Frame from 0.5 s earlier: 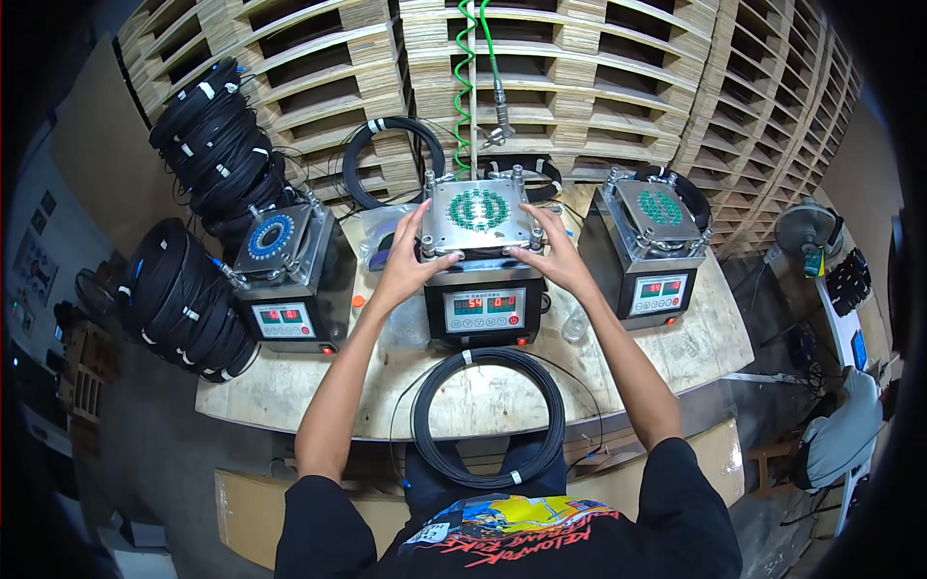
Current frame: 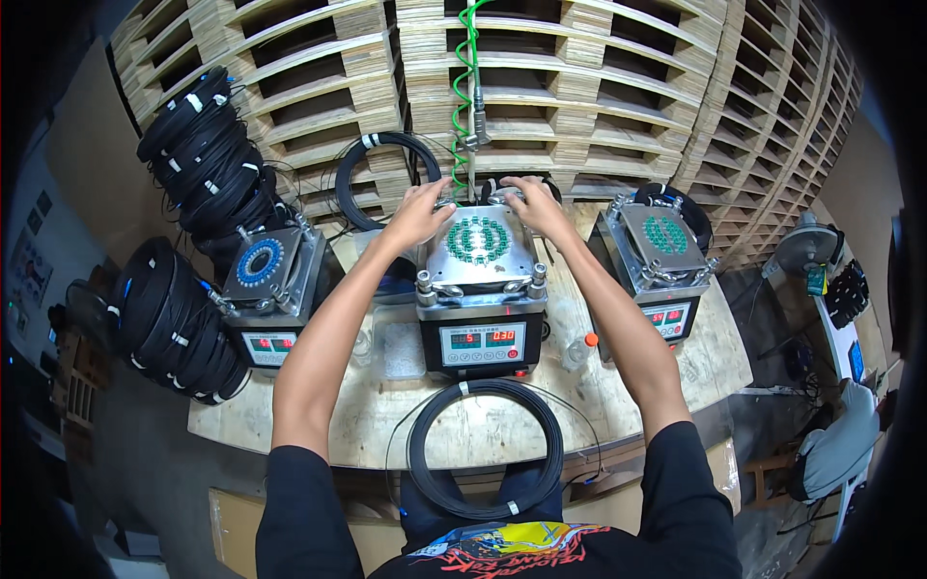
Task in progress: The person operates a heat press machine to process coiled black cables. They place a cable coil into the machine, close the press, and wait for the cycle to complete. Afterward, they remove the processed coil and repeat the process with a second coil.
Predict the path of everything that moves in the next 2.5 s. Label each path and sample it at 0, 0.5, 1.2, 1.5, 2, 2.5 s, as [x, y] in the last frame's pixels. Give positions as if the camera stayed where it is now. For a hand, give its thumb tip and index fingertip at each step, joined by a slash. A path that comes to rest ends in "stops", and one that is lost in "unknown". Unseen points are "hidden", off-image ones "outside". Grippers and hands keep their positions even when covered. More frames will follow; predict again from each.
black cable coil with white tape: [485, 449] [485, 449] [485, 449] [486, 450] [483, 460] [371, 463]
left hand: [454, 209]/[448, 179] [428, 222]/[429, 197] [410, 414]/[417, 400] [409, 405]/[413, 396] [430, 424]/[411, 410] [325, 416]/[306, 388]
right hand: [506, 198]/[504, 183] [528, 204]/[521, 183] [542, 390]/[537, 383] [539, 387]/[538, 384] [533, 407]/[545, 390] [430, 382]/[435, 352]

